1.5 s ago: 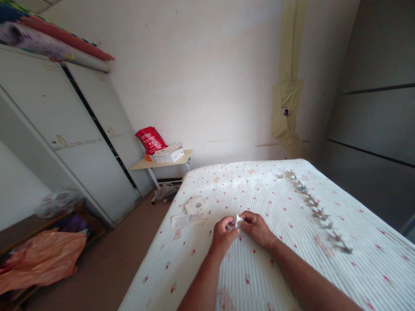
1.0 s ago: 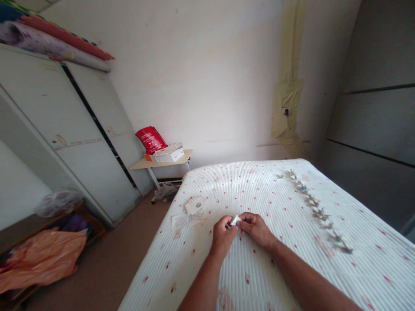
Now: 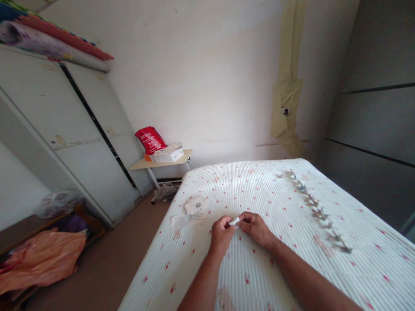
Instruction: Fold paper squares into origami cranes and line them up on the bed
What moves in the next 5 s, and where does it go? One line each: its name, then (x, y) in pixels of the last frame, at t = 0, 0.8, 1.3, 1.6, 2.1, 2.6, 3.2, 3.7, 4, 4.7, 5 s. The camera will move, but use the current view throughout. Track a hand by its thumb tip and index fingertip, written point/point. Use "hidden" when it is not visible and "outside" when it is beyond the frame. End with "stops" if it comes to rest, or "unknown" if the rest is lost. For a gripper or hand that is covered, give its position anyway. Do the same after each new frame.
small folded white paper: (235, 222) (236, 221) (237, 223) (238, 224) (240, 227) (238, 228) (239, 231) stops
left hand: (234, 227)/(235, 227) (234, 224)/(236, 231) (236, 227)/(235, 234) (236, 227)/(235, 233) (236, 229)/(236, 235) (235, 233)/(236, 230) (235, 232)/(238, 232) (235, 234)/(237, 232) (236, 233)/(238, 233) (239, 239)/(243, 240) (239, 239)/(244, 240)
right hand: (237, 223)/(240, 226) (238, 221)/(240, 223) (237, 221)/(240, 225) (239, 221)/(240, 224) (241, 221)/(243, 228) (246, 227)/(243, 227) (246, 232)/(244, 231) (251, 229)/(245, 228) (246, 226)/(244, 224) (250, 225)/(244, 225) (247, 223)/(245, 225)

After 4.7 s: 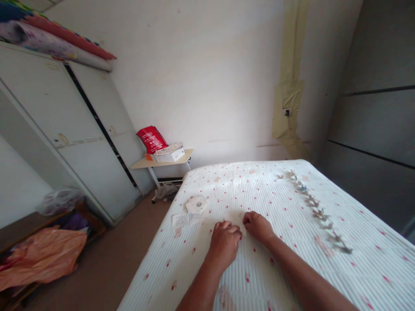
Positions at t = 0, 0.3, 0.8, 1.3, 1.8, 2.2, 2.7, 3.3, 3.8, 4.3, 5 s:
left hand: (240, 239)/(244, 239) (240, 239)/(244, 240) (238, 237)/(243, 237) (237, 238)/(244, 238) (237, 239)/(246, 237) (238, 234)/(242, 235) (236, 232)/(240, 230) (236, 232)/(240, 228) (235, 233)/(239, 227) (233, 233)/(239, 227) (235, 234)/(241, 231)
right hand: (250, 224)/(245, 225) (247, 223)/(245, 224) (248, 224)/(245, 224) (248, 222)/(245, 224) (248, 226)/(246, 225) (249, 225)/(246, 226) (246, 231)/(245, 226) (250, 231)/(245, 226) (245, 230)/(244, 225) (250, 231)/(244, 224) (248, 226)/(245, 226)

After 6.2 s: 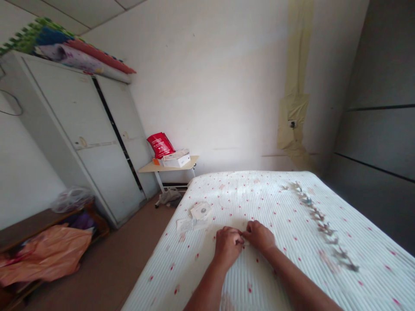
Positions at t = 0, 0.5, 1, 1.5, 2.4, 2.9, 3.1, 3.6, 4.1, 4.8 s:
left hand: (239, 242)/(245, 244) (242, 244)/(247, 245) (240, 241)/(246, 241) (239, 239)/(243, 237) (240, 242)/(244, 238) (242, 243)/(242, 233) (242, 243)/(243, 236) (242, 243)/(244, 240) (238, 238)/(241, 238) (237, 238)/(239, 239)
right hand: (247, 231)/(249, 234) (251, 233)/(249, 234) (249, 237)/(249, 234) (250, 239)/(248, 234) (255, 238)/(249, 234) (252, 240)/(247, 234) (253, 239)/(248, 234) (249, 238)/(246, 235) (247, 236)/(246, 238) (244, 235)/(244, 227)

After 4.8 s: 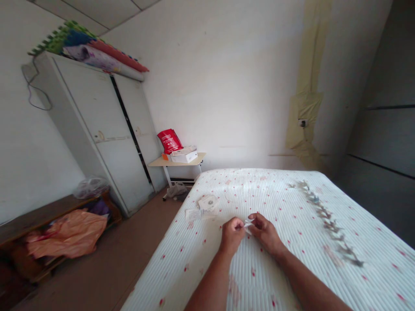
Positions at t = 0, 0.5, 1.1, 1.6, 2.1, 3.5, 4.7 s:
left hand: (242, 229)/(244, 230) (243, 231)/(243, 229) (241, 228)/(239, 226) (241, 228)/(240, 226) (242, 228)/(243, 227) (244, 228)/(244, 223) (243, 228)/(241, 215)
right hand: (249, 226)/(249, 220) (249, 226)/(250, 220) (251, 227)/(250, 221) (251, 227)/(250, 221) (250, 225)/(249, 217) (247, 229)/(249, 233) (247, 231)/(248, 231)

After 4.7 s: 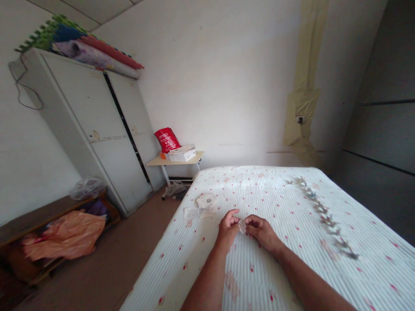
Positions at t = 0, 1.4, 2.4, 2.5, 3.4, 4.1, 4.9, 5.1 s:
left hand: (242, 225)/(239, 212) (238, 232)/(242, 230) (238, 236)/(243, 240) (237, 238)/(243, 241) (239, 239)/(245, 239) stops

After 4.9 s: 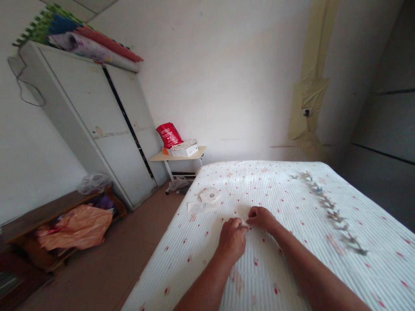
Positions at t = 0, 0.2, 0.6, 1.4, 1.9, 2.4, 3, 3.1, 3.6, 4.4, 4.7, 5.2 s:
right hand: (251, 221)/(250, 220) (251, 222)/(250, 221) (250, 221)/(251, 221) (252, 221)/(245, 215) (252, 223)/(251, 225) (252, 227)/(248, 232) (254, 229)/(251, 234) (255, 228)/(252, 235) (252, 231)/(249, 235) (252, 228)/(249, 232) stops

